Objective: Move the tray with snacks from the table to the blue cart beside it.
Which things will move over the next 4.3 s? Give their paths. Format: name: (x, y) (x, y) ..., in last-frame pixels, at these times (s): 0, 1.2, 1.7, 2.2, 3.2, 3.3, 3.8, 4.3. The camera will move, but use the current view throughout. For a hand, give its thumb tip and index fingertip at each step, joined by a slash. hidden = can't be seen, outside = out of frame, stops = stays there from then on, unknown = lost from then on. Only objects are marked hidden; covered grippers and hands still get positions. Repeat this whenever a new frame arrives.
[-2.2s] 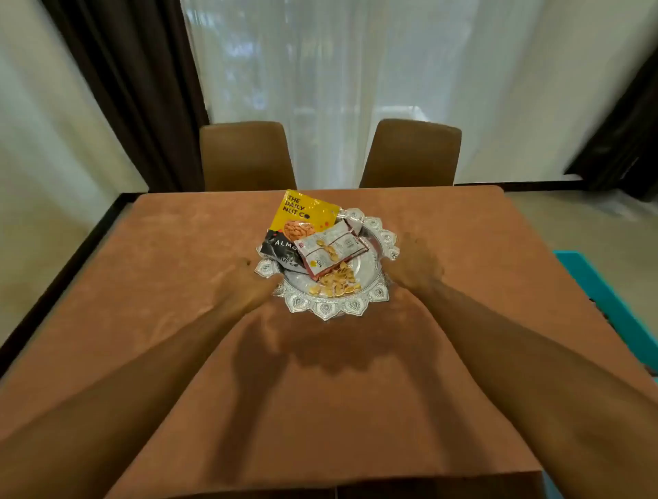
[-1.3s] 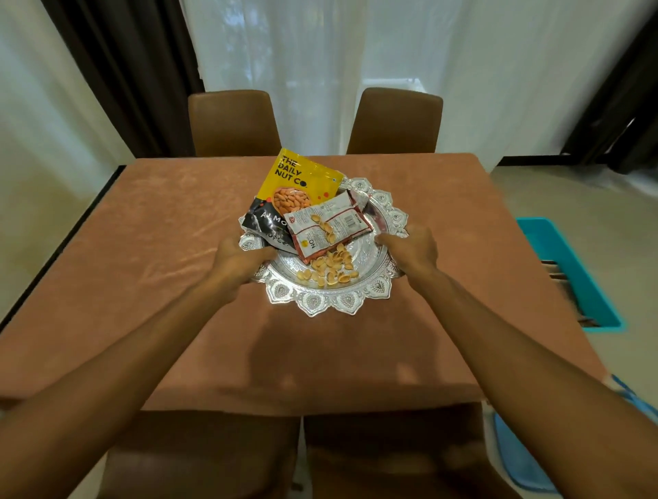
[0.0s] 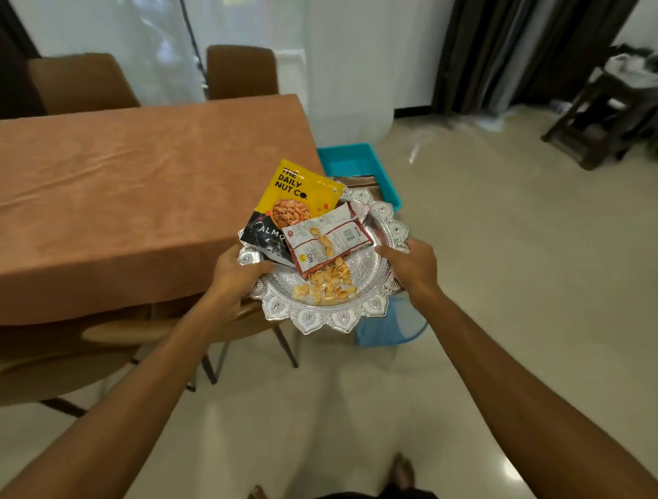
silver tray with snacks: (323, 261) (425, 185) (422, 151) (379, 128) (344, 145) stops
left hand: (278, 271)/(266, 252) (401, 201)/(385, 196) (410, 168)/(393, 169) (380, 148)/(366, 148) (353, 162)/(342, 170) (351, 161)/(340, 169) (358, 160)/(350, 171) (392, 179)/(388, 180)
right hand: (376, 248)/(384, 249) (452, 174)/(469, 173) (435, 134)/(446, 133) (385, 109)/(389, 108) (346, 130)/(343, 133) (347, 130)/(344, 134) (352, 126)/(351, 130) (373, 142)/(379, 141)

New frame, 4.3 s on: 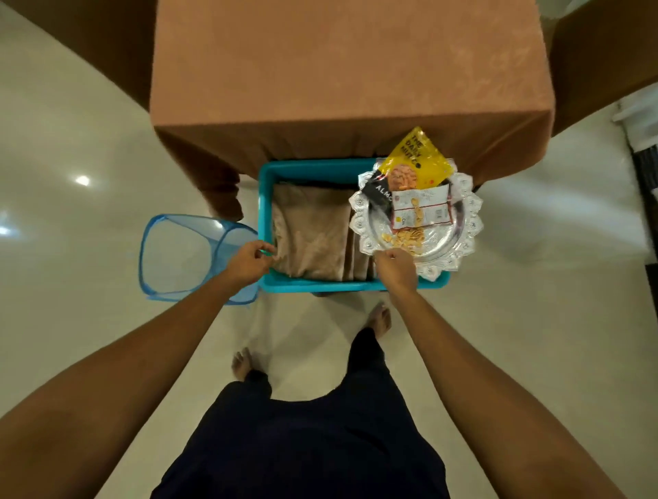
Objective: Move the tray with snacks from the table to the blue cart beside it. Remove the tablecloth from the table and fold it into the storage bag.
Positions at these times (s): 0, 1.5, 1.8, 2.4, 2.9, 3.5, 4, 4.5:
plain orange-brown tablecloth: (350, 67) (350, 67) (350, 67) (350, 67) outside outside (371, 7) outside
left hand: (269, 261)/(274, 256) outside outside outside outside outside stops
right hand: (377, 255)/(377, 267) outside outside outside outside outside outside outside

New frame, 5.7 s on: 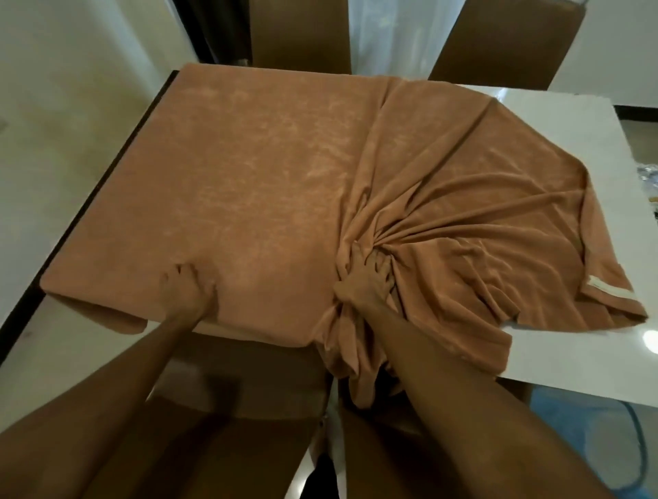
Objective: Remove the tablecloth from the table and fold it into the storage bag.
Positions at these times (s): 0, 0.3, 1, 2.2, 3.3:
plain orange-brown tablecloth: (355, 211) (345, 209) (339, 211) (348, 222) (355, 203)
left hand: (211, 284)/(193, 278) (197, 278)/(193, 281) (251, 262)/(255, 271) (362, 292)/(368, 294) (366, 178)/(346, 163)
right hand: (334, 280)/(359, 240) (335, 283)/(358, 242) (329, 269)/(356, 242) (353, 241)/(365, 236) (389, 46)/(368, 20)

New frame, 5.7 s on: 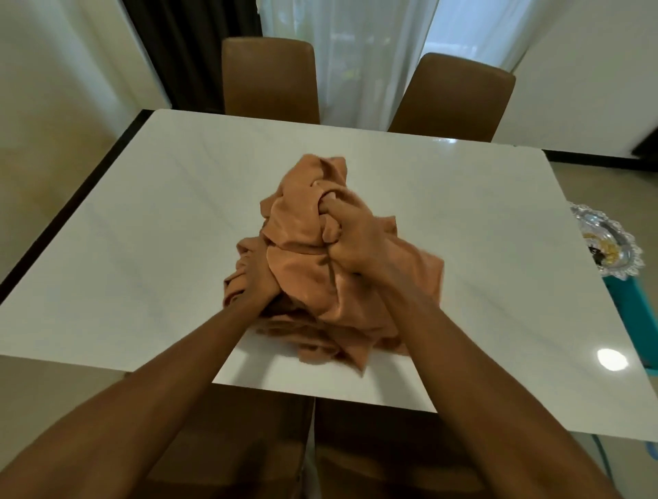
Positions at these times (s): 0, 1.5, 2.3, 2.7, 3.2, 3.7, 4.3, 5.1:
plain orange-brown tablecloth: (324, 268) (306, 323) (327, 363) (311, 354) (410, 439) outside outside (584, 479)
blue mesh storage bag: (622, 463) (622, 463) (622, 463) (622, 463) (622, 463) (622, 463) outside (620, 494)
left hand: (273, 245)/(264, 258) (277, 293)/(268, 237) (324, 331)/(338, 316) (322, 313)/(316, 300) (464, 424)/(463, 402) outside (652, 484)/(621, 454) (602, 468)/(578, 422)
right hand: (323, 229)/(317, 205) (323, 328)/(334, 274) (343, 347)/(342, 302) (332, 344)/(331, 305) (472, 434)/(464, 403) outside outside (637, 460)/(629, 455)

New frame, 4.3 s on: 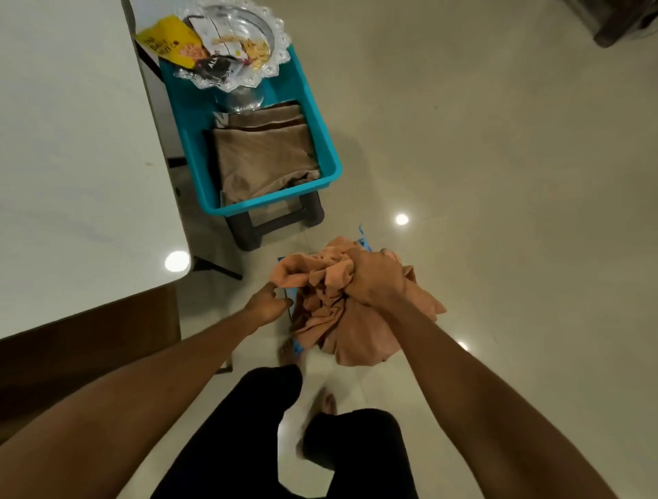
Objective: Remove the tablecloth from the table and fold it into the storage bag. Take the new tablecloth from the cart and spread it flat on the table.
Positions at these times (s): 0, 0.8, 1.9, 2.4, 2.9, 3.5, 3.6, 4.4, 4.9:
plain orange-brown tablecloth: (350, 306) (318, 307) stops
brown and cream leaf-patterned tablecloth: (265, 154) (265, 154) (265, 154) (265, 154) (261, 141) (255, 133) (254, 126) (184, 110) outside
left hand: (293, 300)/(282, 282) (290, 298)/(273, 265) (290, 295)/(283, 280) (248, 224)/(247, 217) (256, 174)/(253, 170) (260, 171)/(254, 155) (249, 157)/(252, 150) (139, 44)/(168, 15) outside
right hand: (339, 270)/(347, 260) (315, 276)/(317, 274) (370, 279)/(375, 279) (339, 210)/(337, 212) (297, 173)/(300, 166) (291, 129)/(292, 135) (288, 121)/(286, 122) (205, 46)/(197, 40) outside

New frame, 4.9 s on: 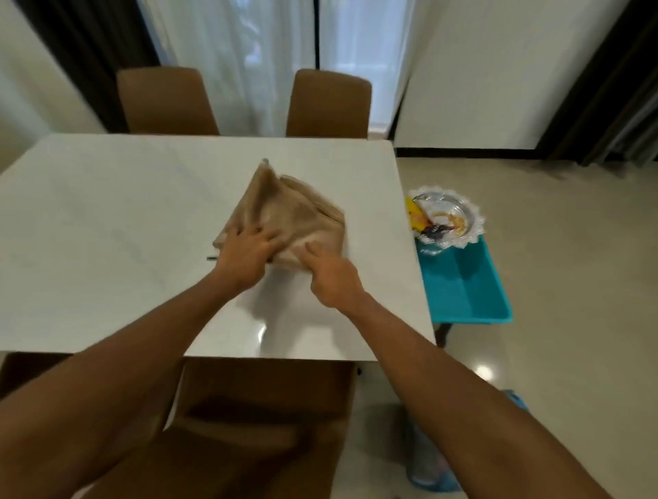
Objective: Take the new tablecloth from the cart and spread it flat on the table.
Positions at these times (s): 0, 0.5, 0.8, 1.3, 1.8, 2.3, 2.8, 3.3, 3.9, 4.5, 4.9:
brown and cream leaf-patterned tablecloth: (286, 218) (207, 275) (195, 255) (203, 277) (226, 274) (265, 285) (178, 276) (161, 271) (128, 270) (199, 274) (208, 276)
left hand: (264, 253)/(285, 240) (152, 323)/(167, 300) (120, 299)/(113, 274) (109, 296)/(106, 280) (167, 306)/(170, 291) (201, 307)/(198, 280) (136, 307)/(125, 311) (86, 285)/(79, 292) (129, 264)/(118, 263) (188, 293)/(191, 277) (198, 320)/(200, 262)
right hand: (313, 273)/(298, 245) (170, 322)/(177, 293) (171, 271)/(183, 261) (157, 329)/(168, 305) (287, 274)/(287, 270) (246, 300)/(271, 297) (166, 278)/(186, 266) (122, 307)/(154, 283) (143, 228)/(154, 214) (264, 273)/(267, 265) (250, 262)/(266, 246)

